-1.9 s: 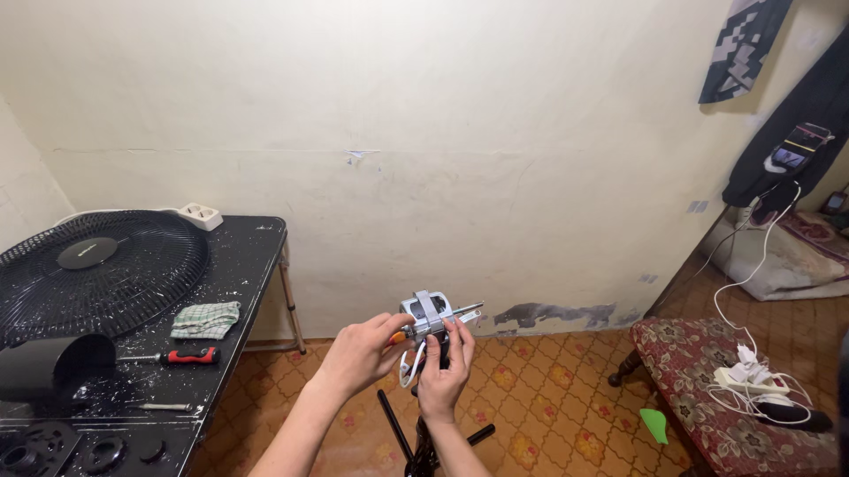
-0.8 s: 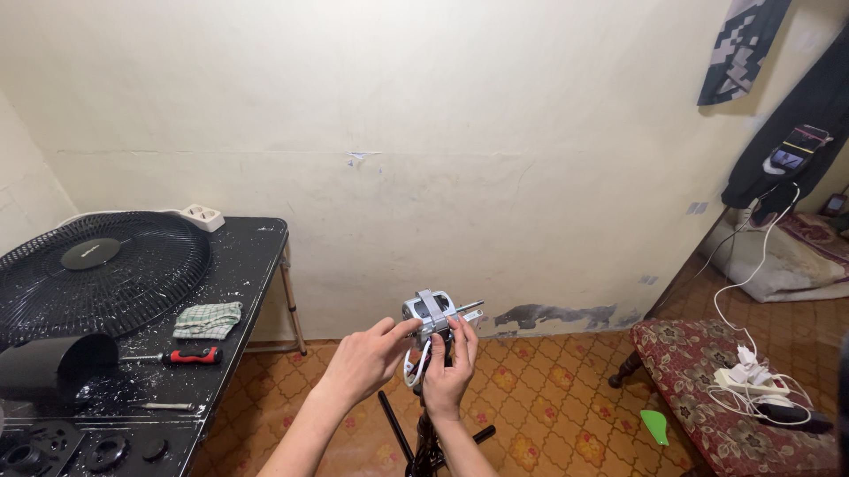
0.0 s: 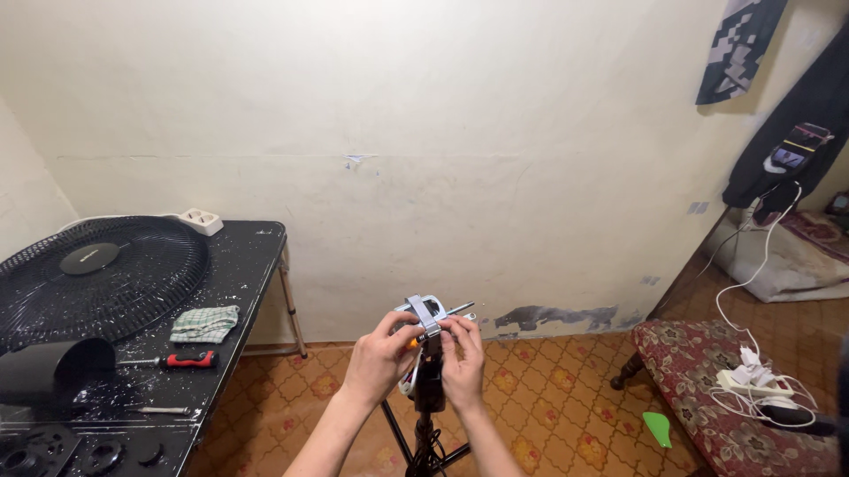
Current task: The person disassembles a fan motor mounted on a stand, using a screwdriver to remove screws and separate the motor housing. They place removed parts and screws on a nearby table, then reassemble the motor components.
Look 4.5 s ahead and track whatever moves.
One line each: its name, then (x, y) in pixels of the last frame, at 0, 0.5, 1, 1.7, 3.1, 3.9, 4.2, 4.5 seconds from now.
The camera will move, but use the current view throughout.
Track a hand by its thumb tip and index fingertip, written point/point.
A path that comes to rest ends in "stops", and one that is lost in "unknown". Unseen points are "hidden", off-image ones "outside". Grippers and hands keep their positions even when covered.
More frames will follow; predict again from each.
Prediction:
red and orange screwdriver: (411, 343) (410, 341) (408, 340) (397, 340) (447, 392) (470, 390) (436, 382) (388, 393)
small silver screw: hidden hidden hidden hidden (475, 380) (501, 387) (464, 365) (391, 353)
left hand: (417, 348)/(420, 330) (423, 350)/(415, 327) (421, 349)/(413, 325) (408, 348)/(400, 325) (462, 403)/(456, 377) (472, 399)/(484, 383) (456, 391)/(451, 374) (393, 371)/(412, 367)
right hand: (443, 332)/(440, 323) (440, 328)/(437, 321) (441, 333)/(438, 321) (437, 338)/(436, 332) (489, 378)/(483, 323) (518, 369)/(474, 340) (522, 365)/(480, 336) (512, 358)/(458, 338)

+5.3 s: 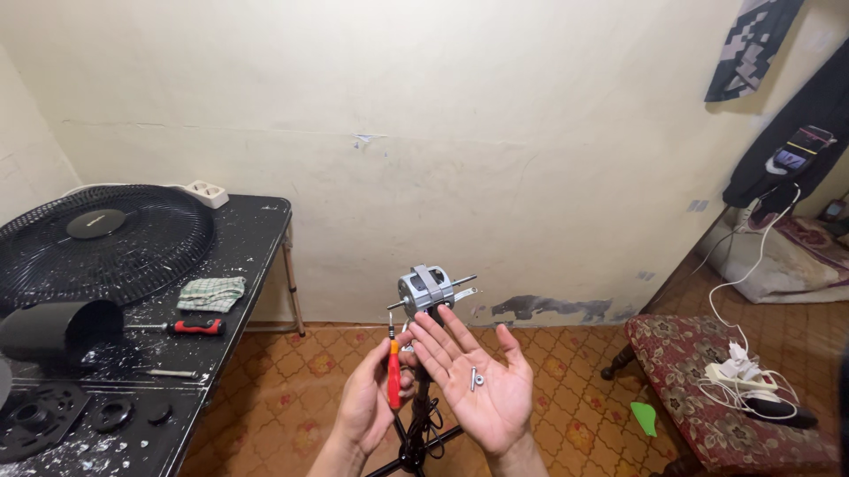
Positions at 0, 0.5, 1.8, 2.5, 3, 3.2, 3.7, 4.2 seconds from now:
red and orange screwdriver: (394, 366) (385, 394) (287, 379) outside outside outside outside outside
long silver screw: (472, 379) (427, 373) hidden hidden (235, 418) (227, 420) (174, 471) outside
small silver washer: (479, 379) (434, 374) hidden hidden hidden hidden hidden hidden
left hand: (380, 342)/(408, 336) (411, 401)/(401, 382) (302, 378)/(285, 378) outside outside outside outside outside
right hand: (502, 326)/(439, 306) (463, 322)/(404, 299) (312, 361)/(292, 358) (292, 375)/(279, 377) (244, 399)/(228, 406) (237, 406)/(223, 410) (188, 457)/(179, 464) (171, 469)/(157, 475)

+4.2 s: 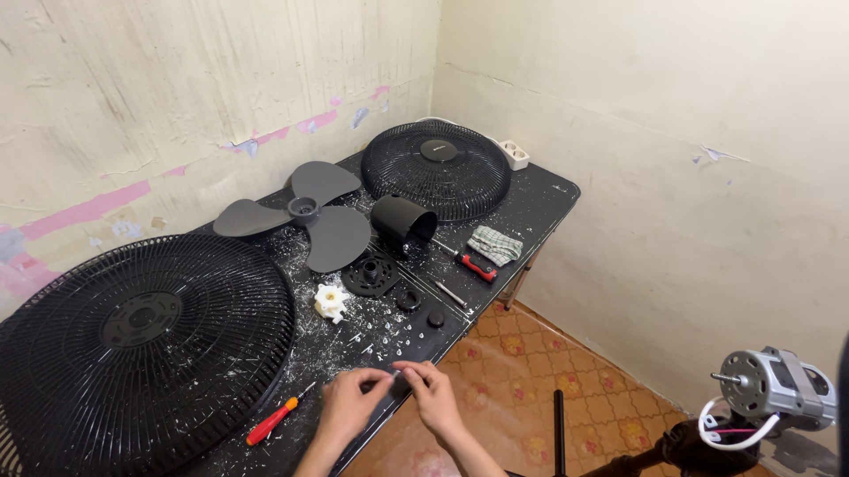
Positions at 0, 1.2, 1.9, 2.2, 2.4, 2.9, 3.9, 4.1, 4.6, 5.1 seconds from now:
long silver screw: (395, 372) (375, 362) stops
left hand: (389, 381)/(386, 378) (370, 371)/(367, 369) (370, 372)/(367, 365) (370, 369)/(368, 364) (370, 369)/(368, 362) (369, 368)/(368, 362) (369, 369)/(367, 362) (368, 370)/(366, 361) (344, 357)/(340, 351) (344, 361)/(334, 362)
right hand: (406, 370)/(396, 367) (395, 387)/(387, 376) (411, 399)/(388, 371) (405, 394)/(381, 360) (404, 396)/(382, 364) (404, 394)/(380, 361) (404, 395)/(386, 362) (405, 395)/(388, 365) (422, 407)/(406, 372) (456, 402)/(445, 380)

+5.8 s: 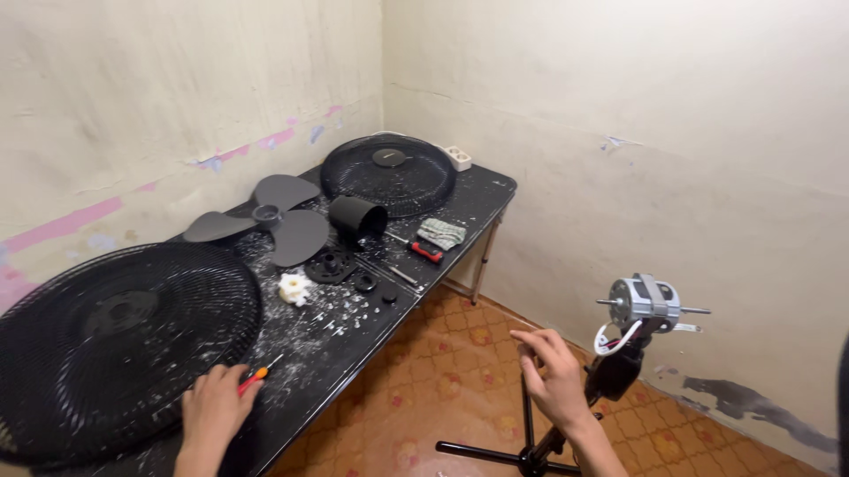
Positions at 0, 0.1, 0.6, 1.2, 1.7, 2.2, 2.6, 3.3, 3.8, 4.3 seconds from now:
red and orange screwdriver: (253, 379) (259, 378) (327, 349) (526, 349) (560, 342) (575, 338) (589, 319) (609, 286) (646, 309) (649, 303)
silver fan motor: (645, 303) (645, 303) (645, 303) (645, 303) (645, 303) (645, 303) (639, 301) (648, 303) (654, 298) (661, 296)
left hand: (258, 384)/(241, 368) (265, 381)/(251, 368) (334, 350)/(329, 339) (527, 354)/(524, 340) (583, 350)/(557, 346) (593, 339)/(585, 341) (618, 339)/(587, 307) (620, 329)/(610, 285) (637, 335)/(650, 296) (634, 327)/(648, 295)
right hand: (524, 353)/(516, 334) (502, 363)/(491, 340) (474, 367)/(465, 347) (680, 364)/(688, 343) (651, 368)/(647, 350) (597, 362)/(613, 348) (599, 365)/(606, 346) (670, 345)/(668, 338) (647, 354)/(657, 338) (620, 373)/(618, 348)

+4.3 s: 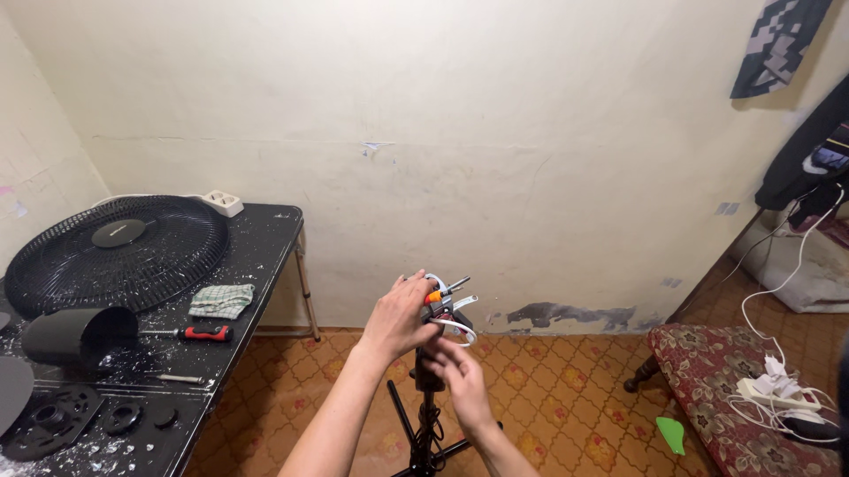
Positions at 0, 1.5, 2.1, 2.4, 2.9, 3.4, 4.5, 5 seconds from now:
red and orange screwdriver: (432, 297) (390, 350) stops
silver fan motor: (430, 294) (408, 294) stops
left hand: (434, 320)/(433, 286) (384, 359)/(385, 347) (389, 348)/(389, 335) (388, 349)/(388, 336) (387, 351)/(388, 337) (386, 349)/(386, 335) (390, 347)/(387, 339) (391, 347)/(383, 352)
right hand: (444, 362)/(436, 339) (448, 331)/(426, 313) (449, 330)/(431, 317) (447, 331)/(430, 316) (442, 332)/(431, 319) (444, 332)/(432, 318) (437, 345)/(432, 324) (438, 336)/(433, 325)

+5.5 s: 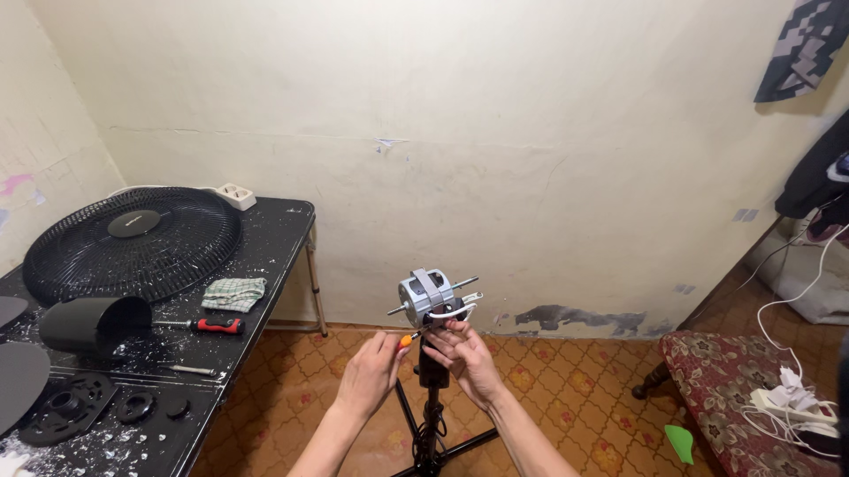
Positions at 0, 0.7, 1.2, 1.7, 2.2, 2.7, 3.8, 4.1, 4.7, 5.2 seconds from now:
right hand: (449, 345)/(446, 325) (451, 352)/(449, 329) (451, 355)/(445, 326) (450, 363)/(444, 330) (452, 352)/(450, 323) (448, 337)/(447, 322) (443, 351)/(446, 326) (444, 353)/(446, 324) (444, 353)/(446, 327) (442, 335)/(445, 322)

